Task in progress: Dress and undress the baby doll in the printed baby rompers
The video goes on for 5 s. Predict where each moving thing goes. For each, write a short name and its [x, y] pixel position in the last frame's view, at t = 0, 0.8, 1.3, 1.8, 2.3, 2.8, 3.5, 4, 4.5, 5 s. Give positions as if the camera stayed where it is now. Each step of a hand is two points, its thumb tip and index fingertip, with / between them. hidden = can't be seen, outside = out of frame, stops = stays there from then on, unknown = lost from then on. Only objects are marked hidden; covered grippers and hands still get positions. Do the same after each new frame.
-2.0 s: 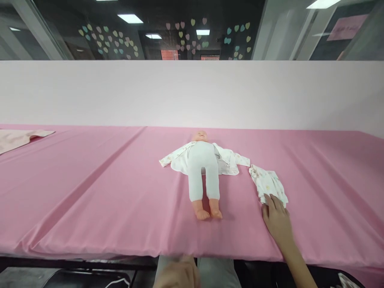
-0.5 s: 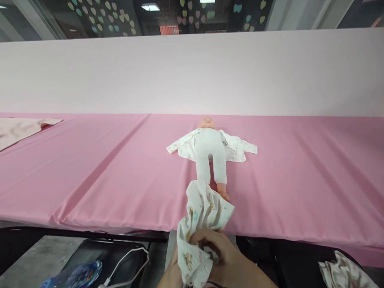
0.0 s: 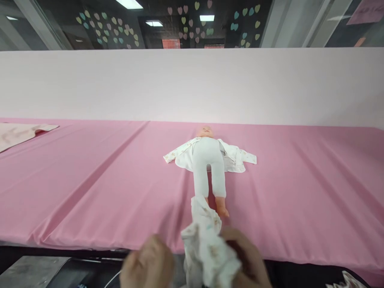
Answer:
printed white baby pants: [207, 244] [234, 199] [216, 180] [214, 179] [213, 177] [209, 183] [213, 181] [213, 183] [216, 185] [214, 180]
left hand: [125, 251]/[152, 238] [227, 216]/[230, 199] [201, 151]/[207, 144] unknown
right hand: [232, 256]/[222, 239] [246, 203]/[248, 182] [238, 152]/[234, 145] unknown

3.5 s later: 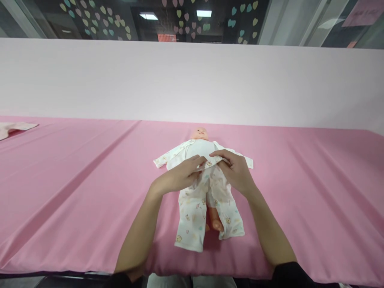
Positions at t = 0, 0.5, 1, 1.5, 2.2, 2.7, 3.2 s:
printed white baby pants: [205, 196] [205, 199] [208, 203] [206, 195] [225, 219] [221, 249] [222, 274]
left hand: [198, 171]/[205, 173] [202, 168]/[203, 173] [198, 174]/[197, 175] [202, 168]/[207, 159] [225, 199]/[228, 161] [218, 242]/[216, 239] [218, 224]/[222, 224]
right hand: [221, 162]/[211, 160] [205, 166]/[208, 171] [207, 189]/[201, 173] [204, 182]/[203, 177] [231, 212]/[217, 187] [224, 255]/[221, 246] [227, 253]/[225, 259]

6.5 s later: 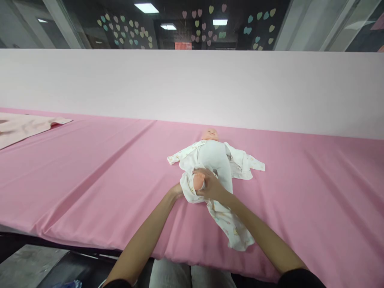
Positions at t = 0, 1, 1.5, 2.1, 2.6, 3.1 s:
printed white baby pants: [211, 203] [206, 202] [201, 200] [201, 205] [203, 202] [207, 192]
left hand: [188, 175]/[195, 183] [194, 172]/[198, 175] [195, 173]/[201, 174] [195, 176]/[198, 175] [215, 181]/[219, 170] [204, 166]/[204, 164]
right hand: [195, 191]/[192, 172] [216, 241]/[234, 224] [202, 239]/[197, 234] [219, 217]/[215, 214] [211, 176]/[207, 174] [212, 179]/[207, 178]

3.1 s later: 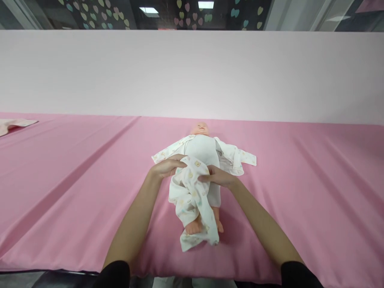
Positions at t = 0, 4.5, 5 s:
left hand: [189, 167]/[189, 164] [190, 179]/[199, 176] unknown
right hand: [198, 181]/[194, 179] [204, 184]/[194, 173] [207, 185]/[197, 175]

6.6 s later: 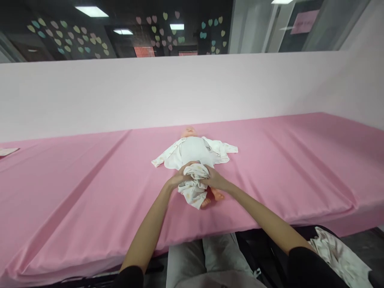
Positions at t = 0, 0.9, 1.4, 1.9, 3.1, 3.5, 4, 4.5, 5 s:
printed white baby pants: [194, 184] [199, 184] [192, 187] [205, 194] [201, 194] [199, 190] [201, 184] [206, 181] [205, 184]
left hand: [196, 179]/[199, 162] [199, 186]/[202, 180] [202, 201]/[204, 204] [201, 187]/[208, 184] [201, 188]/[217, 179] [210, 186]/[212, 187] [211, 185]/[214, 186] [211, 185]/[217, 186] [190, 182]/[197, 180]
right hand: [200, 180]/[198, 168] [215, 191]/[212, 189] [210, 180]/[209, 171] [201, 202]/[208, 176] [205, 191]/[207, 179] [207, 188]/[208, 178] unknown

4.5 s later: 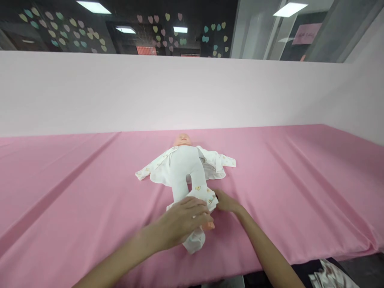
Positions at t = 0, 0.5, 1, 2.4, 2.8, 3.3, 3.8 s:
left hand: [202, 221]/[209, 222] [176, 211]/[186, 207] [181, 198]/[193, 190] [190, 241]/[193, 227] [187, 234]/[198, 226] [190, 239]/[193, 223] [170, 214]/[175, 213]
right hand: [211, 205]/[207, 205] [217, 186]/[215, 180] [210, 194]/[206, 186] [200, 224]/[193, 230] [201, 229]/[192, 225] [194, 233]/[192, 229] [194, 236]/[193, 231]

